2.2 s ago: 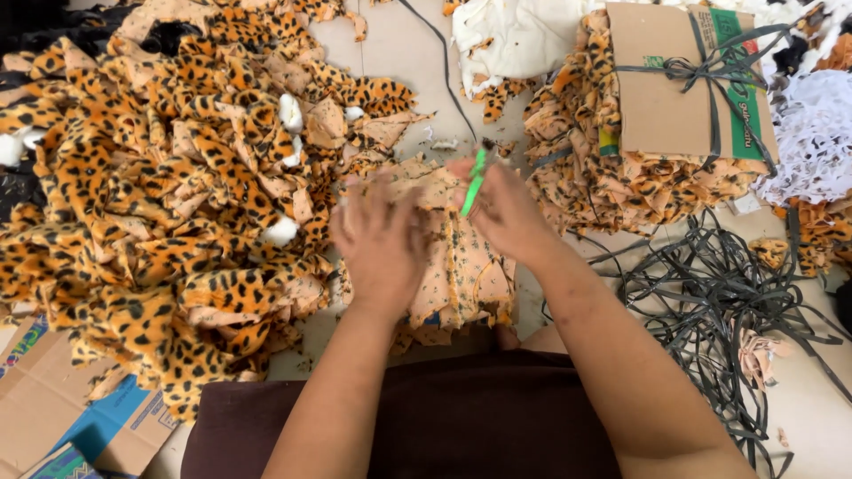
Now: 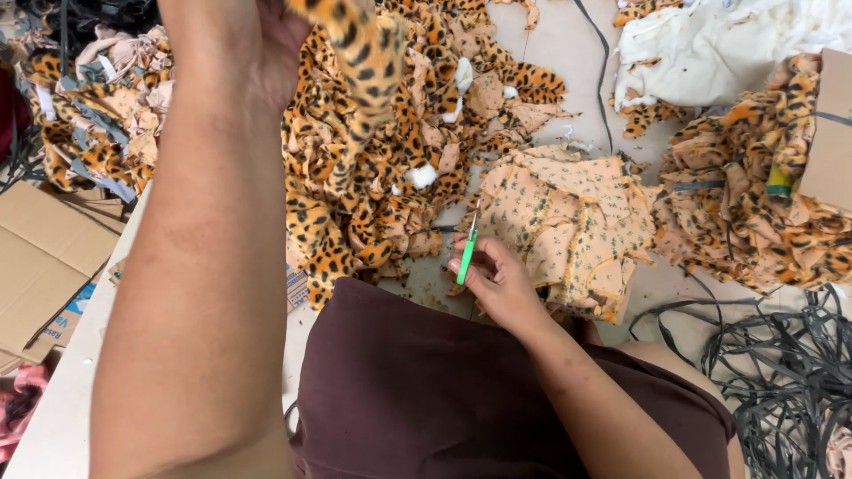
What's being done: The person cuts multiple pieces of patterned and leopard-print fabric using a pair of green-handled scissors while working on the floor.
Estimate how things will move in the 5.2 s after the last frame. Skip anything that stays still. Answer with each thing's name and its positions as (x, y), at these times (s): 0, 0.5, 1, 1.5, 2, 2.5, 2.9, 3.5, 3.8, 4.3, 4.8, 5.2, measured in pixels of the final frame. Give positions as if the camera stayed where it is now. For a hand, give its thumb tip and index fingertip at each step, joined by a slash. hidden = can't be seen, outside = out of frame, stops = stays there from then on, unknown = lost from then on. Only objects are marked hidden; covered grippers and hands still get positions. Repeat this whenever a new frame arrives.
green-handled scissors: (470, 245) (457, 255) (446, 259) (460, 226) (422, 146) (408, 235) (402, 228) (394, 236) (400, 227) (393, 225) (396, 224) (409, 188)
large leopard-print fabric piece with peach backing: (357, 60) (351, 103) stops
leopard-print fabric scrap with peach backing: hidden (300, 207) (328, 171) (390, 203) (386, 205) (390, 192) (379, 193) (366, 191) (360, 190) (369, 194) (368, 195) (359, 203)
left hand: outside (324, 219)/(290, 204) (315, 179)/(301, 158) (408, 190)/(407, 188) (388, 191)/(388, 219) (377, 176)/(394, 203) (379, 196)/(386, 231) (366, 188)/(377, 216) (365, 174)/(404, 184) (374, 183)/(397, 170) (353, 182)/(388, 214) (324, 181)/(347, 162)
right hand: (453, 266)/(455, 249) (445, 276)/(446, 259) (436, 282)/(438, 264) (436, 248)/(436, 229) (414, 173)/(417, 179) (406, 248)/(397, 279) (397, 245)/(395, 265) (389, 253)/(394, 273) (395, 240)/(391, 267) (390, 236)/(387, 267) (387, 247)/(387, 277) (405, 206)/(395, 224)

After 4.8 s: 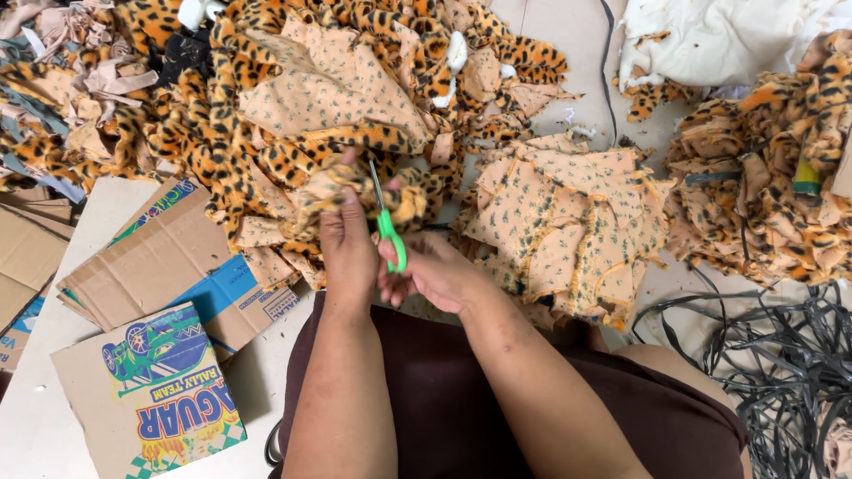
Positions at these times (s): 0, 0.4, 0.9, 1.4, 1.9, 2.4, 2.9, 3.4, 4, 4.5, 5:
green-handled scissors: (385, 221) (399, 184) (418, 110) (385, 218) (367, 201) (448, 139) (444, 96) (428, 136) (454, 78) (418, 100) (466, 154)
leopard-print fabric scrap with peach backing: (353, 192) (342, 202) (374, 159) (357, 158) (346, 160) (408, 206) (412, 185) (388, 211) (423, 183) (390, 207) (357, 176)
left hand: (335, 178)/(376, 212) (301, 177)/(326, 152) (314, 171)/(333, 149) (340, 168)/(345, 177) (323, 179)/(325, 178) (393, 214)/(387, 197) (371, 203)/(371, 185) (333, 187)/(344, 202) (362, 214)/(367, 192) (352, 192)/(354, 197) (306, 185)/(336, 179)
right hand: (376, 247)/(376, 279) (396, 206)/(384, 224) (396, 143)/(400, 173) (380, 228)/(381, 260) (360, 227)/(374, 254) (424, 154)/(422, 176) (415, 130)/(416, 148) (406, 165)/(408, 185) (442, 107)/(409, 141) (396, 133)/(405, 140) (439, 190)/(424, 207)

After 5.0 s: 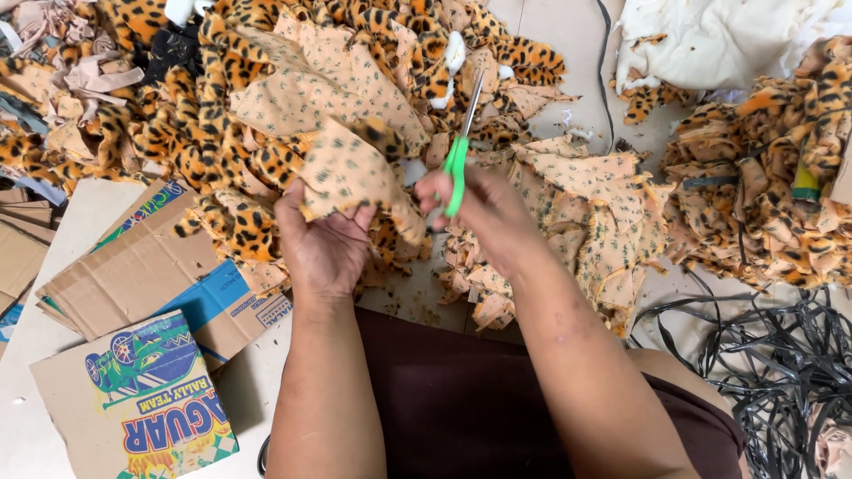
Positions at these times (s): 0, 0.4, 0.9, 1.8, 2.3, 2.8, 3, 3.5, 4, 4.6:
green-handled scissors: (461, 149) (382, 251) (395, 226) (398, 244) (409, 233) (405, 239) (402, 229) (402, 232) (403, 238) (407, 248)
leopard-print fabric scrap with peach backing: (351, 170) (352, 169) (364, 173) (370, 183) (376, 180) (372, 179) (368, 177) (365, 180) (353, 175) (351, 173)
left hand: (299, 179)/(330, 173) (336, 181)/(339, 205) (375, 192)/(367, 207) (388, 187)/(370, 187) (398, 200)/(378, 194) (392, 185)/(369, 177) (401, 187)/(376, 182) (397, 191)/(372, 181) (364, 185)/(330, 179) (341, 186)/(348, 178)
right hand: (434, 184)/(419, 201) (375, 269)/(377, 296) (378, 248)/(373, 262) (391, 260)/(376, 271) (396, 253)/(377, 262) (393, 260)/(384, 270) (385, 256)/(385, 268) (384, 255)/(387, 268) (390, 264)/(387, 282) (404, 267)/(383, 294)

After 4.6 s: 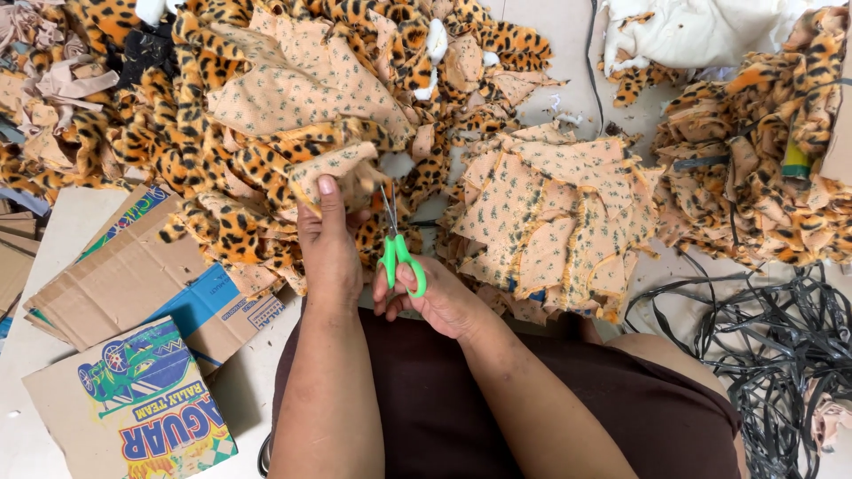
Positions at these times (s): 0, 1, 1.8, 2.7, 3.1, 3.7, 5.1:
green-handled scissors: (397, 245) (409, 212) (431, 230) (702, 153) (711, 219) (738, 236) (555, 201)
leopard-print fabric scrap with peach backing: (335, 170) (366, 174) (339, 166) (675, 180) (589, 241) (590, 247) (536, 239)
left hand: (325, 184)/(333, 176) (338, 189)/(360, 198) (305, 186)/(307, 155) (697, 128)/(701, 66) (498, 209)/(504, 174) (489, 214)/(504, 194) (544, 205)/(543, 166)
right hand: (395, 265)/(375, 292) (410, 224)/(377, 257) (447, 246)/(396, 275) (731, 170)/(620, 161) (703, 225)/(647, 223) (735, 247)/(671, 248) (538, 216)/(560, 182)

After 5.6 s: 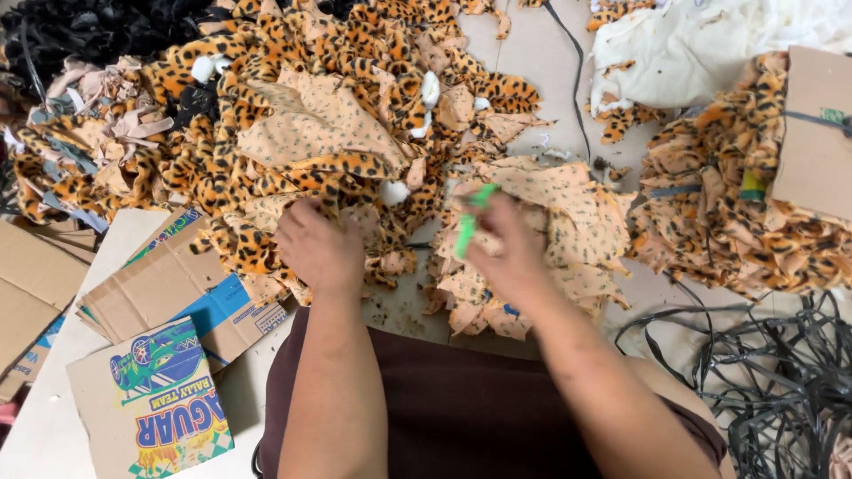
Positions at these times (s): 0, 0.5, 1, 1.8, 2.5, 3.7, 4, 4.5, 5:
green-handled scissors: (471, 217) (384, 195) (502, 168) (613, 184) (579, 157) (595, 245) (578, 239) (584, 238) (593, 248)
curved leopard-print fabric scrap with peach backing: (280, 213) (336, 227) (423, 216) (528, 238) (511, 242) (515, 232) stops
left hand: (354, 220)/(316, 208) (308, 230)/(289, 229) (359, 210)/(355, 204) (499, 254)/(501, 232) (482, 240)/(456, 204) (550, 246)/(530, 201) (569, 272)/(556, 218) (568, 273)/(557, 216) (563, 274)/(550, 211)
right hand: (459, 243)/(467, 205) (377, 220)/(393, 189) (482, 195)/(511, 173) (568, 201)/(575, 174) (575, 196)/(584, 182) (566, 252)/(589, 224) (565, 253)/(588, 220) (561, 256)/(584, 218) (560, 260)/(580, 222)

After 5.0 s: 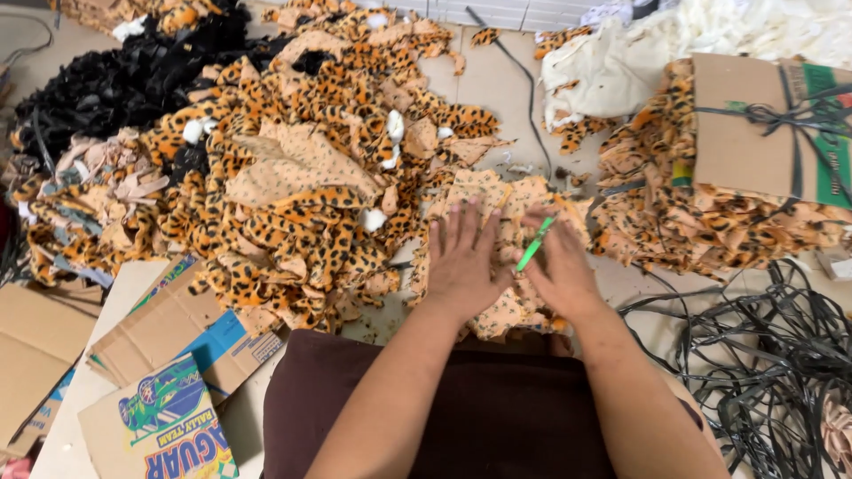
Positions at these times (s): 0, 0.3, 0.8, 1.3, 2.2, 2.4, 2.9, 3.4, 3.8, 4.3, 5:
green-handled scissors: (535, 242) (498, 248) (401, 337) (398, 346) (440, 247) (476, 209) (594, 190) (622, 178) (604, 204) (522, 216) (531, 230)
small leopard-print fabric scrap with peach backing: hidden hidden (310, 257) (273, 277) (369, 243) (385, 241) (535, 234) stops
left hand: (510, 268)/(492, 215) (359, 250)/(339, 236) (337, 267)/(336, 253) (260, 272)/(236, 284) (361, 251)/(348, 273) (389, 247)/(393, 242) (524, 263)/(522, 266) (538, 272)/(528, 269) (536, 294)/(517, 269) (505, 234)/(494, 206) (496, 241)/(486, 200)
right hand: (508, 257)/(521, 221) (492, 266)/(494, 235) (411, 345)/(412, 321) (411, 352)/(412, 330) (419, 254)/(401, 250) (450, 217)/(441, 215) (559, 212)/(559, 207) (588, 200)/(578, 184) (576, 227)/(574, 222) (517, 241)/(538, 216) (515, 236)/(524, 223)

